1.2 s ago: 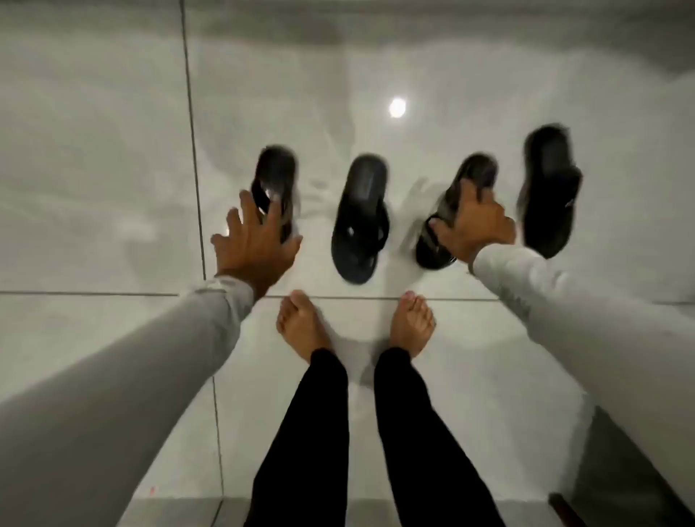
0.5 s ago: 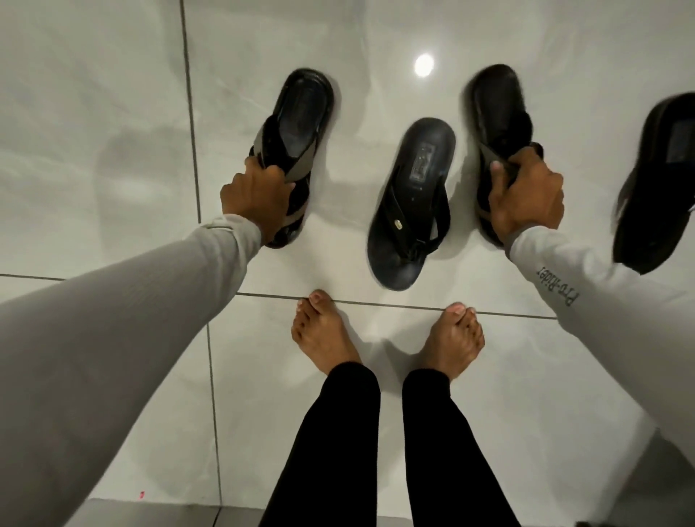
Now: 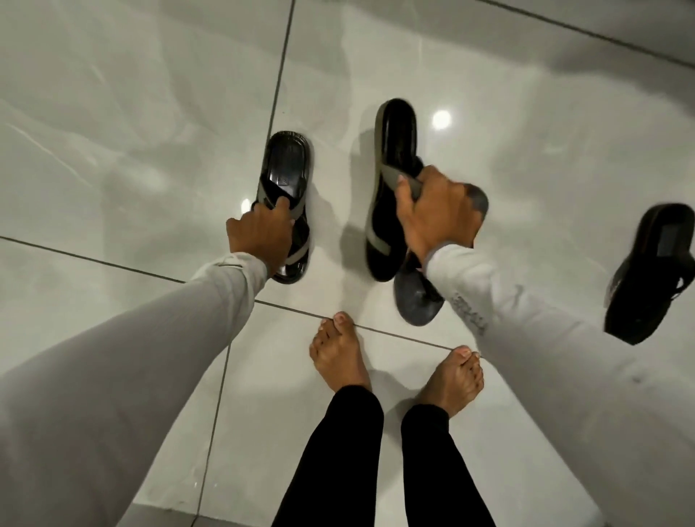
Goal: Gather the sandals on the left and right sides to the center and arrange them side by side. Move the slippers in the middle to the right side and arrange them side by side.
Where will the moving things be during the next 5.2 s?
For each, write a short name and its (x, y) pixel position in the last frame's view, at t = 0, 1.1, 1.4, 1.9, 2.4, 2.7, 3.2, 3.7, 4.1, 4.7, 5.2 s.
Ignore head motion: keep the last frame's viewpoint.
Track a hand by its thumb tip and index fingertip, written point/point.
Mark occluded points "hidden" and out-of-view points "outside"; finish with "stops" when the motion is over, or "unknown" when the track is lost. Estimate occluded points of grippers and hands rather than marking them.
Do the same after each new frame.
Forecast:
glossy black sandal with grey straps: (393, 190) (342, 219) stops
black flip-flop: (438, 261) (438, 261) (438, 261) (441, 251) (435, 248) (428, 251) (435, 257) (540, 200) (660, 182) (655, 193) (655, 193)
black flip-flop: (650, 272) (650, 272) (650, 272) (681, 286) (560, 278) (504, 283) (520, 281) (662, 209) outside outside outside
left hand: (289, 220)/(278, 212) (285, 248)/(290, 191) (342, 246)/(346, 197) (466, 285)/(479, 247) (438, 283)/(448, 265) (445, 287)/(448, 281) (433, 295)/(448, 257) (572, 216)/(564, 186) (694, 203)/(693, 172) (693, 213)/outside (398, 227)/(411, 169)
right hand: (406, 177)/(421, 183) (344, 258)/(357, 199) (425, 267)/(444, 217) (651, 320)/(661, 291) (519, 299)/(513, 279) (476, 314)/(467, 296) (478, 325)/(484, 273) (588, 256)/(594, 208) outside outside (460, 267)/(469, 205)

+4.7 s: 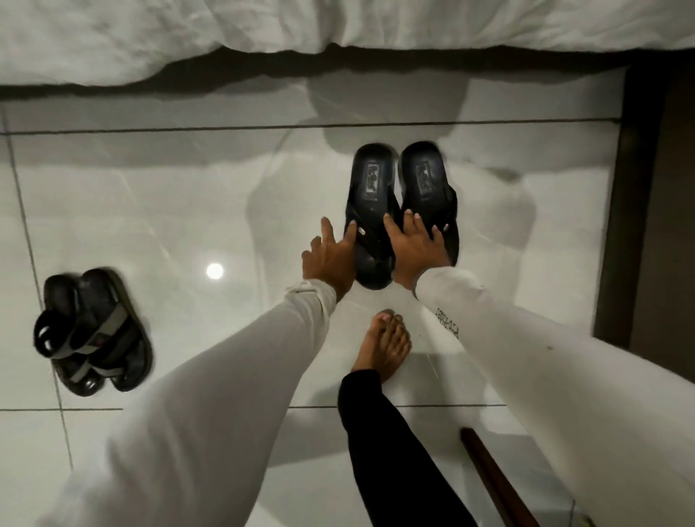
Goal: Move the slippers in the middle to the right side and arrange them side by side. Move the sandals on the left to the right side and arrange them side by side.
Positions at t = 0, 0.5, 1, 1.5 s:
glossy black sandal with grey straps: (65, 335) (65, 335) (69, 331) (62, 231)
glossy black sandal with grey straps: (115, 328) (115, 328) (114, 325) (114, 230)
black flip-flop: (430, 212) (331, 244) hidden hidden
left hand: (347, 259)/(351, 219) (119, 335)/(110, 288) (70, 363)/(67, 315) (65, 255)/(54, 206)
right hand: (394, 269)/(390, 213) (188, 350)/(179, 298) (120, 363)/(108, 309) (116, 253)/(103, 202)

